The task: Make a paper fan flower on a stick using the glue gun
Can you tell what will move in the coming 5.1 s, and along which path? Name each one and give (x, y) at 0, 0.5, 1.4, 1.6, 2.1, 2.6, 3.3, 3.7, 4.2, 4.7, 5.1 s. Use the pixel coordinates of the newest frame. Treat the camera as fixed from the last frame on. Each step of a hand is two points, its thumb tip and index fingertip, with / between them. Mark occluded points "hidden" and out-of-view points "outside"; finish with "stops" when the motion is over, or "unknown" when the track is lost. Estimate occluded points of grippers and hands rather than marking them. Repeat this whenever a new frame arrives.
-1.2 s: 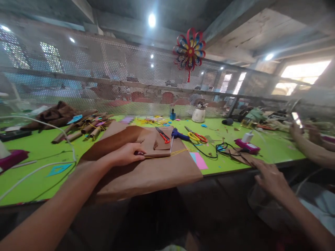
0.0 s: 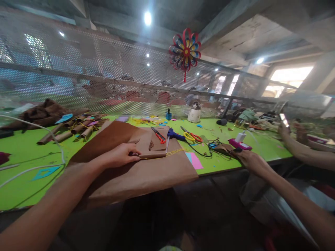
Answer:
pleated brown paper fan with yellow string: (140, 155) (140, 158) (136, 140) (141, 147) (140, 164) (136, 157) (137, 162) (138, 165) (138, 165) (135, 163) (135, 169)
small brown paper strip: (235, 153) (243, 163) (138, 185) (138, 179) (140, 180) (143, 181) (143, 181) (143, 181) (141, 181) (143, 164) (142, 176)
left hand: (141, 159)/(142, 156) (140, 159)/(142, 157) (136, 144)/(140, 142) (141, 147)/(146, 145) (141, 165)/(146, 165) (144, 158)/(147, 158) (139, 164)/(140, 165) (139, 167)/(141, 168) (139, 168)/(141, 169) (137, 168)/(138, 169) (138, 171)/(138, 174)
right hand: (239, 156)/(234, 156) (245, 167)/(240, 165) (144, 195)/(135, 198) (143, 186)/(136, 191) (150, 186)/(138, 185) (145, 160)/(132, 146) (180, 157)/(169, 160) (178, 155)/(172, 151) (150, 185)/(151, 188) (151, 166)/(148, 171) (151, 174)/(149, 179)

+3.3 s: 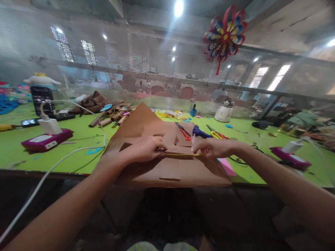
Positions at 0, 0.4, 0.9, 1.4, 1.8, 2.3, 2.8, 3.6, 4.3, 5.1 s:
pleated brown paper fan with yellow string: (163, 153) (164, 156) (165, 156) (162, 153) (162, 158) stops
small brown paper strip: (170, 172) (170, 172) (167, 171) (171, 156) (169, 167) (169, 170) (171, 170) (167, 170) (167, 162) (169, 158)
left hand: (166, 155)/(166, 156) (165, 158)/(167, 158) (165, 158)/(167, 159) (164, 158)/(164, 160) (164, 162)/(164, 164) (165, 163)/(166, 163) (164, 163)/(166, 162) (165, 163)/(167, 161) (164, 161)/(165, 162) (168, 159)/(166, 156)
right hand: (208, 156)/(195, 156) (207, 153)/(200, 147) (176, 178)/(176, 180) (178, 159)/(174, 163) (178, 167)/(176, 172) (179, 176)/(178, 181) (187, 166)/(183, 164) (177, 176)/(175, 175) (174, 162)/(174, 169) (172, 153)/(173, 158)

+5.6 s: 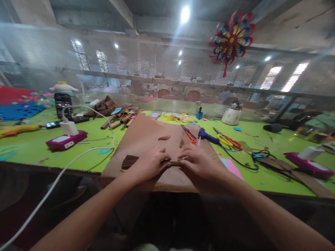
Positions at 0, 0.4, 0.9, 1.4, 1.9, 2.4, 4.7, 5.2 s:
pleated brown paper fan with yellow string: (169, 162) (169, 163) (167, 162) (170, 160) (170, 158) (169, 156) (178, 116) (178, 124)
small brown paper strip: (175, 161) (174, 160) (174, 147) (174, 150) (175, 154) (174, 155) hidden hidden
left hand: (172, 163)/(169, 165) (172, 162)/(169, 164) (172, 162)/(169, 163) (174, 161)/(170, 162) (172, 159)/(172, 156) (169, 155)/(165, 160) (182, 121)/(185, 119) (181, 126)/(184, 127)
right hand: (181, 161)/(179, 163) (178, 164)/(178, 165) (176, 162)/(180, 163) (179, 157)/(179, 158) (180, 157)/(180, 162) (182, 157)/(179, 155) (188, 125)/(183, 133) (184, 133)/(175, 142)

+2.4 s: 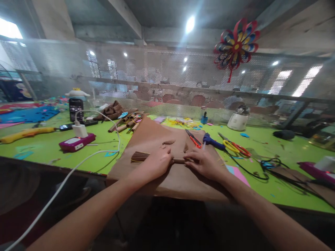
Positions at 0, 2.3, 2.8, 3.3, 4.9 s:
pleated brown paper fan with yellow string: (174, 160) (183, 120) (183, 128) (183, 134) (178, 126)
left hand: (173, 159)/(170, 164) (187, 126)/(190, 123) (186, 131)/(189, 131) (186, 135)/(189, 134) (186, 131)/(186, 131)
right hand: (186, 163)/(183, 160) (193, 130)/(188, 137) (188, 137)/(180, 146) (188, 142)/(188, 147) (184, 142)/(179, 144)

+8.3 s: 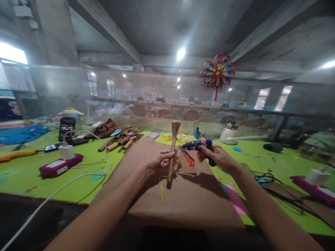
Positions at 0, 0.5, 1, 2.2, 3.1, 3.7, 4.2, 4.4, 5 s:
blue hot glue gun: (200, 145) (197, 146) (196, 146) (196, 147) (195, 147) (194, 149) (195, 147) stops
right hand: (201, 147)/(200, 159) (198, 149)/(200, 160) stops

